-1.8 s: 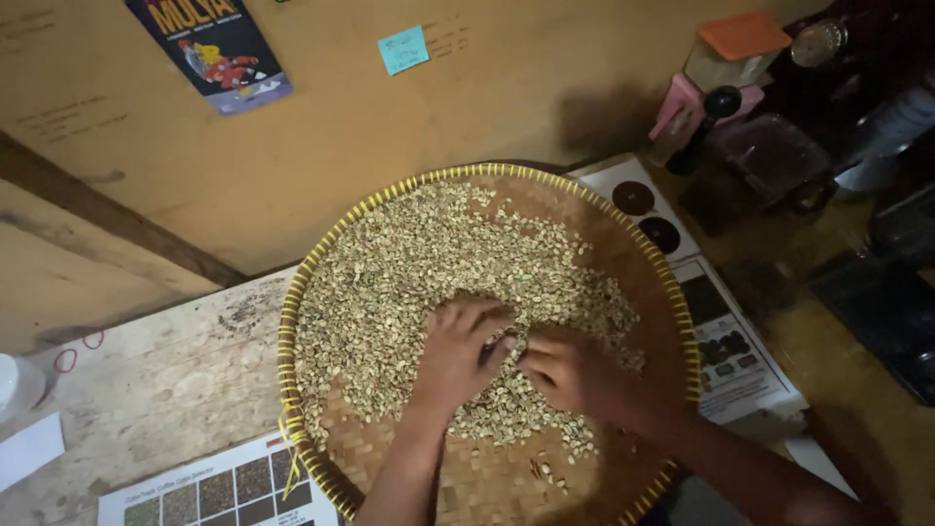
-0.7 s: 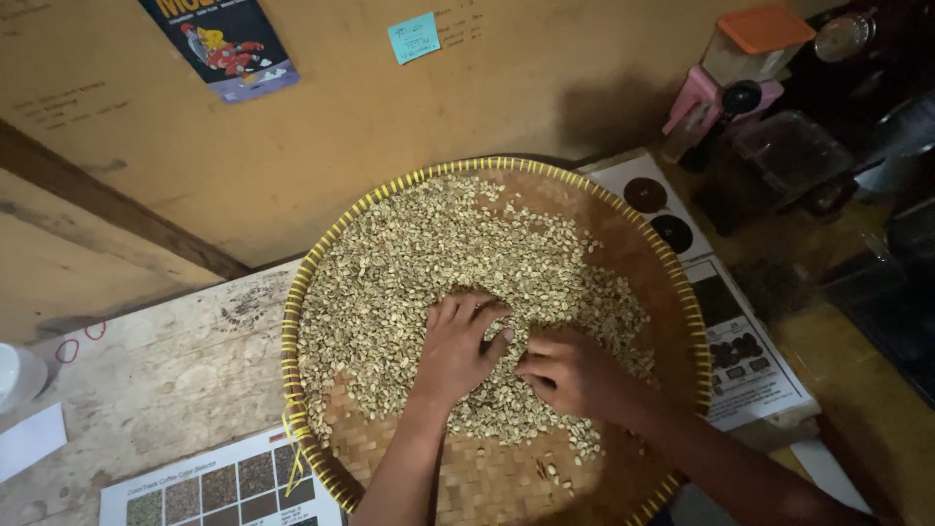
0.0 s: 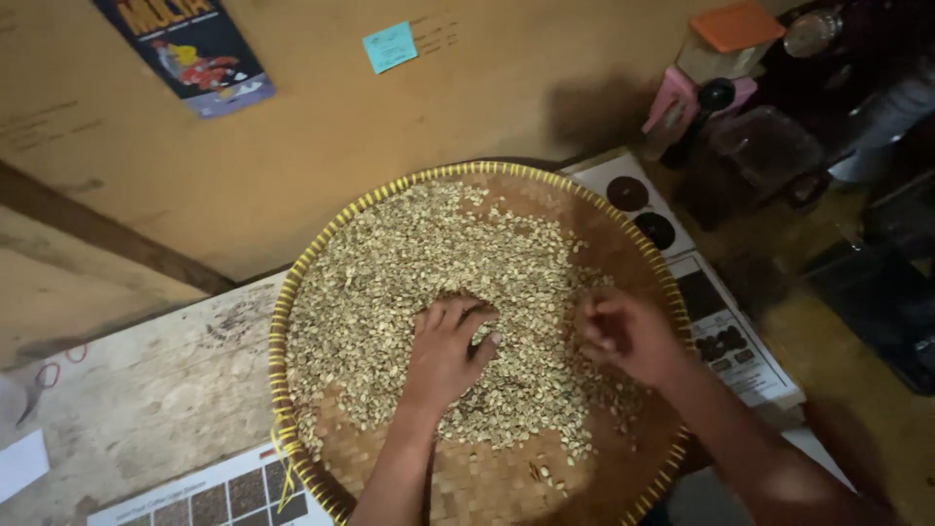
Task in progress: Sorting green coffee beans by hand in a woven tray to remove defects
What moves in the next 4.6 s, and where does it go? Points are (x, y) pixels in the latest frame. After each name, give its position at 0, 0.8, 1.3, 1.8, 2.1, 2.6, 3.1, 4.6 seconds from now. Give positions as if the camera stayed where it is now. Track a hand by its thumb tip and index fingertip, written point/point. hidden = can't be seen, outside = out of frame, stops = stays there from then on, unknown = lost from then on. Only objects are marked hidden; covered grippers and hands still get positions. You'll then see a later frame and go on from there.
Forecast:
pile of green coffee beans: (446, 302) (456, 311) (469, 307) (474, 305) (463, 303) (460, 301) (462, 307) (458, 316)
left hand: (498, 338)/(498, 319) (549, 379)/(553, 337) (560, 380)/(563, 331) (488, 331)/(492, 305) (476, 318)/(453, 292) (473, 318)/(454, 291) stops
right hand: (596, 306)/(590, 310) (588, 383)/(573, 372) (605, 354)/(597, 346) (599, 358)/(597, 356) (599, 360)/(593, 351) (628, 442)/(633, 446) (632, 447)/(624, 446) (814, 247)/(804, 246)

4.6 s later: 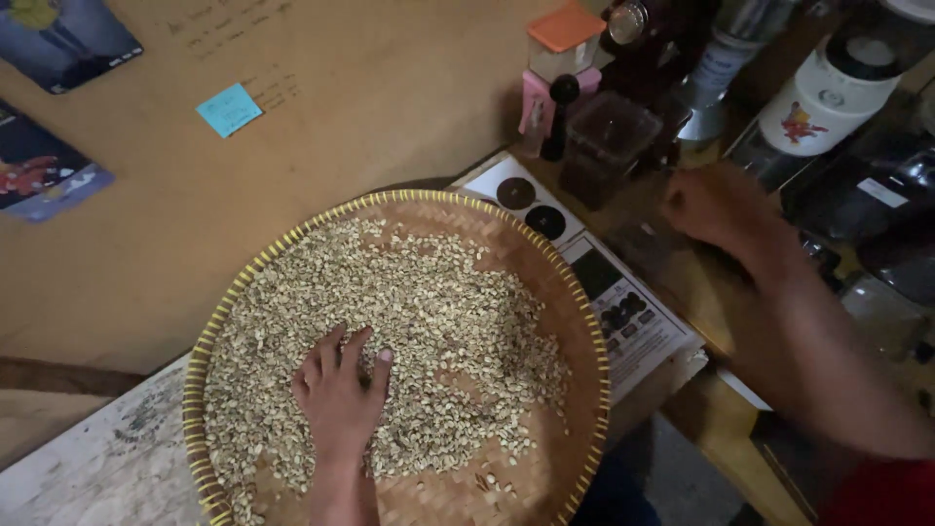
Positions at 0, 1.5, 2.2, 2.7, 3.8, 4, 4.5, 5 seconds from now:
pile of green coffee beans: (374, 351) (352, 344) (368, 334) (353, 337) (371, 338) (367, 339) (363, 341) (370, 333)
left hand: (385, 354)/(370, 332) (284, 358)/(274, 344) (210, 384)/(198, 373) (216, 376)/(203, 368) (198, 388)/(180, 379) (201, 383)/(185, 371) (442, 372)/(428, 341) (327, 355)/(329, 345)
right hand: (675, 205)/(671, 205) (412, 403)/(377, 391) (220, 467)/(245, 445) (347, 393)/(333, 372) (353, 339)/(332, 310) (405, 360)/(393, 334) (422, 306)/(412, 293) (416, 314)/(407, 287)

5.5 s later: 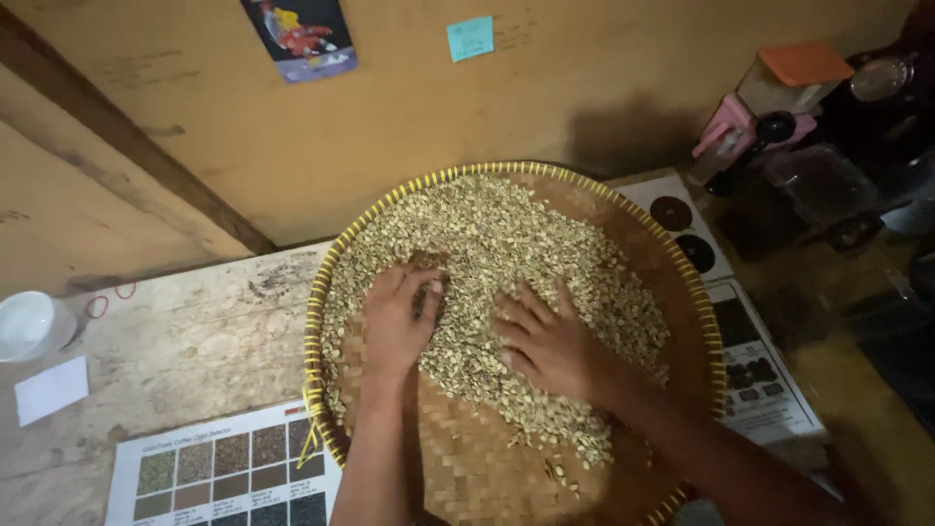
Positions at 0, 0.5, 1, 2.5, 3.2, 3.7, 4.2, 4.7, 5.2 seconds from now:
left hand: (439, 291)/(439, 277) (436, 285)/(437, 274) (581, 381)/(564, 360) (447, 289)/(445, 272) stops
right hand: (504, 349)/(486, 317) (513, 363)/(511, 321) (576, 303)/(563, 289) (495, 399)/(490, 394) (483, 398)/(478, 394) (479, 403)/(472, 393) (485, 388)/(490, 396) (512, 401)/(499, 412) (500, 442)/(495, 441)

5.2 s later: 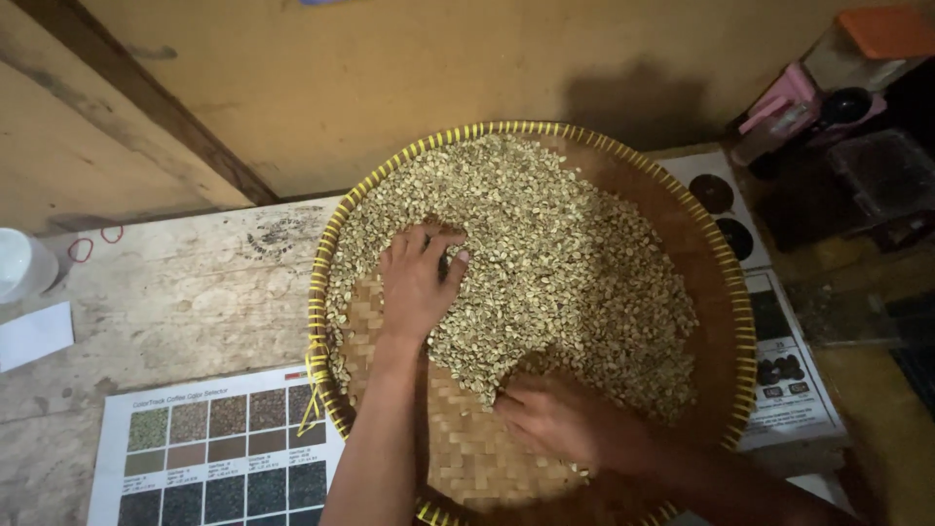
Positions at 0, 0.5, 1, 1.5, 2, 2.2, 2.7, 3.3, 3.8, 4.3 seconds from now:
pile of green coffee beans: (511, 269) (512, 268) (512, 268) (516, 267) (516, 271) (517, 272) (521, 278) (513, 284) (513, 287) (526, 282)
left hand: (465, 258)/(462, 241) (467, 257)/(464, 240) (465, 257)/(463, 241) (472, 256)/(470, 241) (488, 280)/(492, 252) (469, 265)/(481, 244) (451, 246)/(446, 224) (549, 310)/(561, 287) (497, 274)/(499, 242) (444, 248)/(455, 228)
right hand: (515, 424)/(511, 422) (511, 426)/(501, 420) (504, 434)/(504, 429) (557, 316)/(566, 345) (534, 329)/(519, 309) (533, 360)/(516, 343) (516, 331)/(510, 321) (623, 264)/(616, 273) (934, 248)/(900, 243) (537, 464)/(517, 434)

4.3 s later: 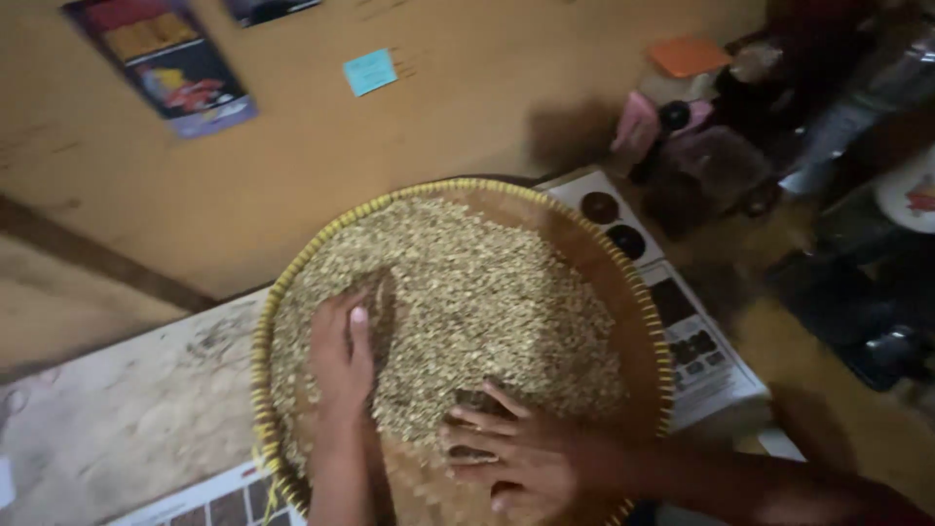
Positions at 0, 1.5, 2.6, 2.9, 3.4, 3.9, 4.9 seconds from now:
pile of green coffee beans: (446, 324) (443, 307) (456, 303) (461, 302) (461, 311) (460, 312) (452, 312)
left hand: (356, 312)/(366, 292) (308, 318)/(312, 293) (299, 321)/(301, 299) (304, 317)/(306, 294) (379, 312)/(373, 289) (505, 371)/(503, 349) (376, 298)/(367, 282)
right hand: (489, 495)/(470, 471) (341, 325)/(347, 297) (368, 301)/(370, 270) (366, 296)/(371, 265) (466, 339)/(459, 320) (511, 300)/(507, 284) (405, 292)/(408, 287)

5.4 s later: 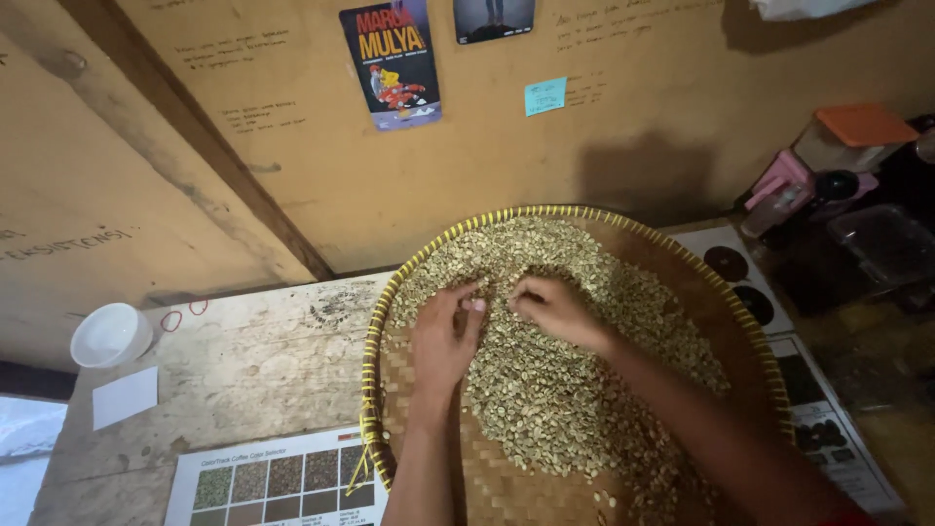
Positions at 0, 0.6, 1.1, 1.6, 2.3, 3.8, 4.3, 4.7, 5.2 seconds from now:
right hand: (517, 302)/(511, 302) (540, 308)/(536, 312) (553, 321)/(546, 318) (512, 382)/(510, 378) (525, 350)/(521, 351) (513, 346)/(509, 359) (528, 344)/(525, 355) (494, 377)/(498, 379) (492, 389)/(492, 389)

